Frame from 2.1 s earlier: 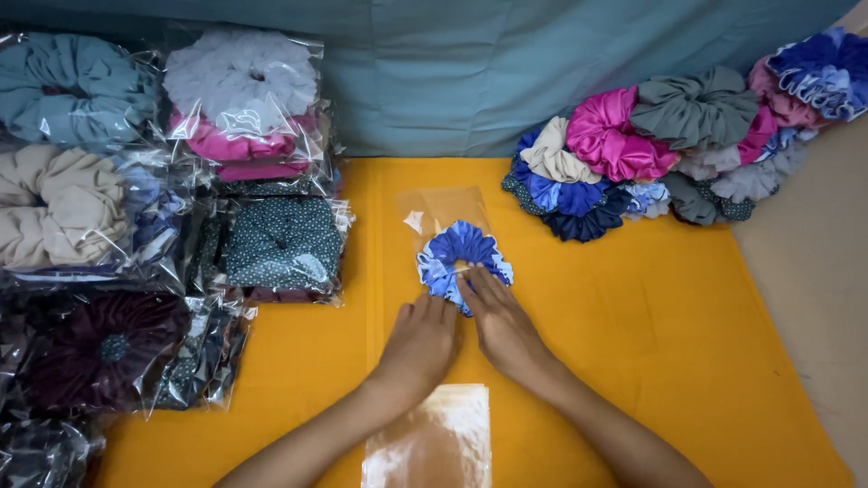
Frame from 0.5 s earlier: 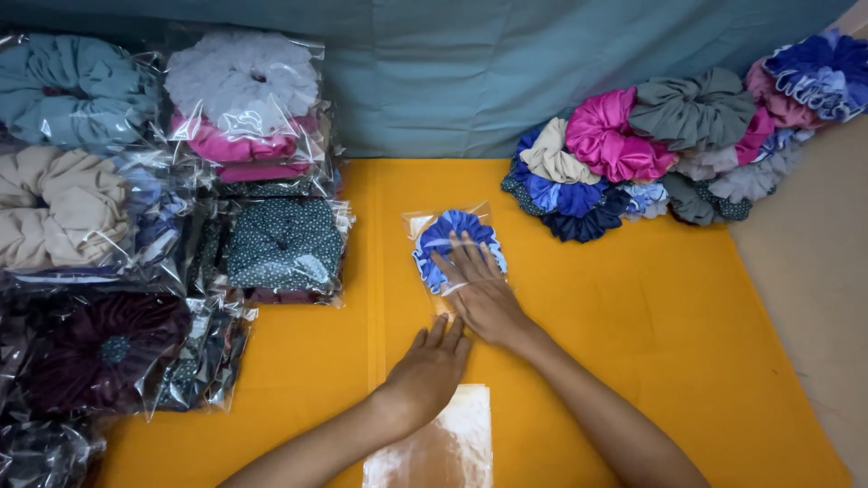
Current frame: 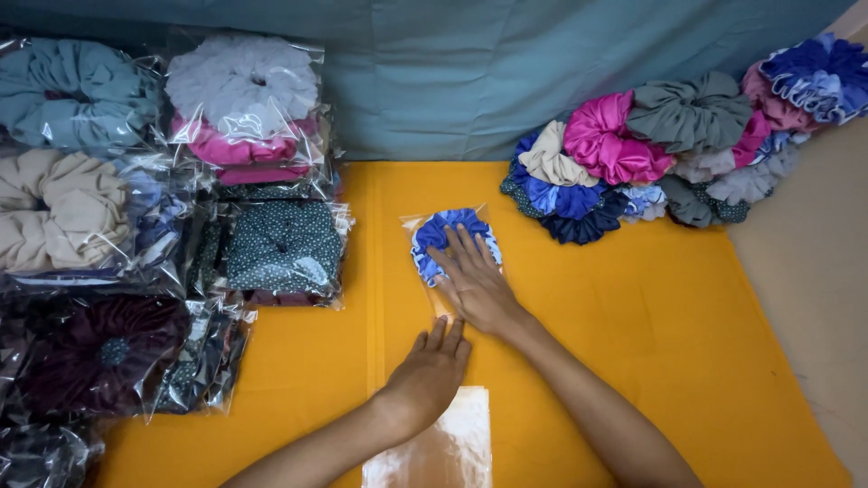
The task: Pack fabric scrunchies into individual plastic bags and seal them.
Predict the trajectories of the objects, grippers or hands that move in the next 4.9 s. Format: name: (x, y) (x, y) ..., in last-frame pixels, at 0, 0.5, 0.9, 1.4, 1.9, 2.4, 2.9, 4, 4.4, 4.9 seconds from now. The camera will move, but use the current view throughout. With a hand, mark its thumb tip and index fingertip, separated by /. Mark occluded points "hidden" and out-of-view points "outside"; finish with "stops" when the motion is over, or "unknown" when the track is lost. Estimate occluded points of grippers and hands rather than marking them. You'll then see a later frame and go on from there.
empty clear plastic bag: (431, 446) (431, 446) (431, 446) (431, 446) (431, 446) (431, 446) (431, 446) (431, 446) (431, 446) (480, 433)
left hand: (436, 368)/(462, 346) (432, 370)/(462, 343) (474, 373)/(466, 359) (470, 240)/(472, 220) (460, 245)/(471, 221) (469, 264)/(478, 229) (470, 264)/(484, 237) stops
right hand: (436, 279)/(428, 247) (434, 274)/(425, 244) (434, 272)/(424, 241) (429, 282)/(431, 247) (444, 298)/(444, 270) (445, 306)/(452, 265) (446, 314)/(453, 277) (447, 321)/(454, 281) (456, 322)/(456, 283) (482, 379)/(484, 357)

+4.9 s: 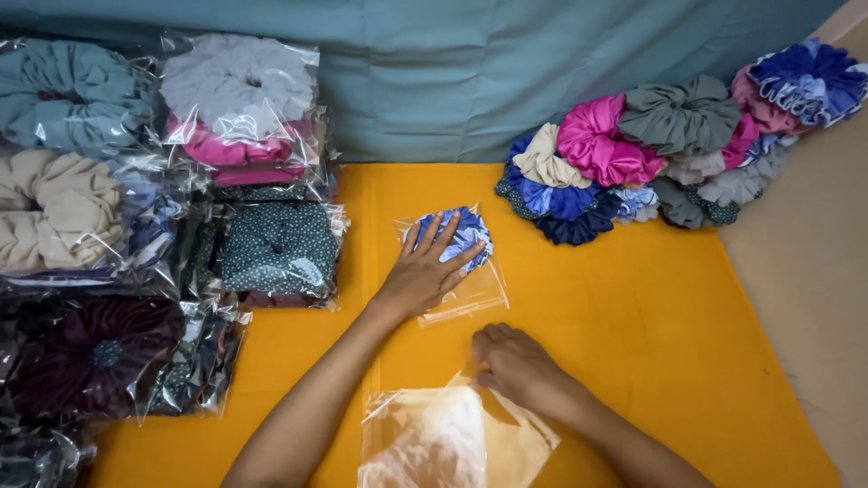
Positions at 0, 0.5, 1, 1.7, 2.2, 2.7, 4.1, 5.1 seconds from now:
empty clear plastic bag: (475, 435) (442, 439) (428, 431) stops
left hand: (465, 273)/(483, 243) (465, 272)/(482, 243) (466, 272)/(485, 244) (467, 274)/(483, 250) (466, 274)/(483, 246) (465, 273)/(483, 249) (466, 275)/(485, 251) (448, 289)/(439, 285)
right hand: (478, 382)/(480, 360) (426, 409)/(417, 375) (414, 444)/(378, 436) (508, 269)/(507, 243) (513, 398)/(498, 367) (590, 463)/(567, 447) (504, 289)/(499, 286) (500, 272)/(496, 264)

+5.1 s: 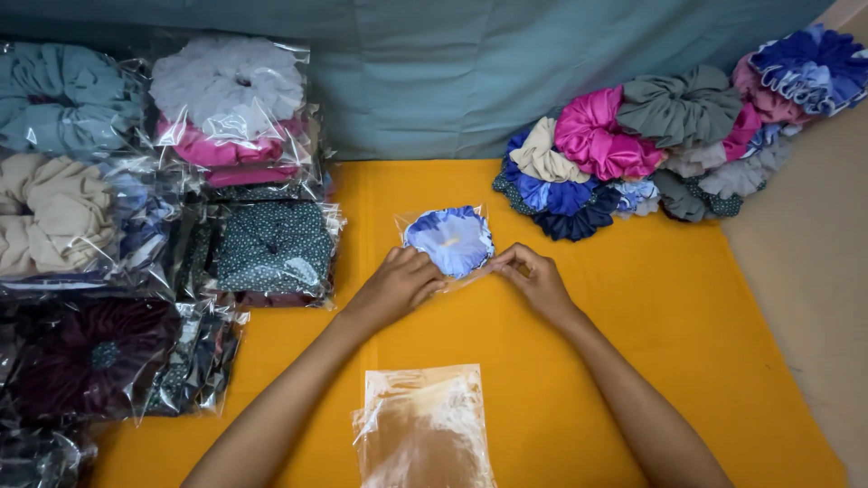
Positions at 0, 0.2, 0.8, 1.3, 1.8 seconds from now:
left hand: (443, 287)/(435, 283) (411, 296)/(426, 287) (425, 280)/(422, 276) (420, 273)/(408, 261) (417, 270)/(423, 264)
right hand: (496, 269)/(492, 261) (498, 267)/(493, 259) (493, 263)/(494, 256) (498, 260)/(507, 245) (502, 256)/(492, 255)

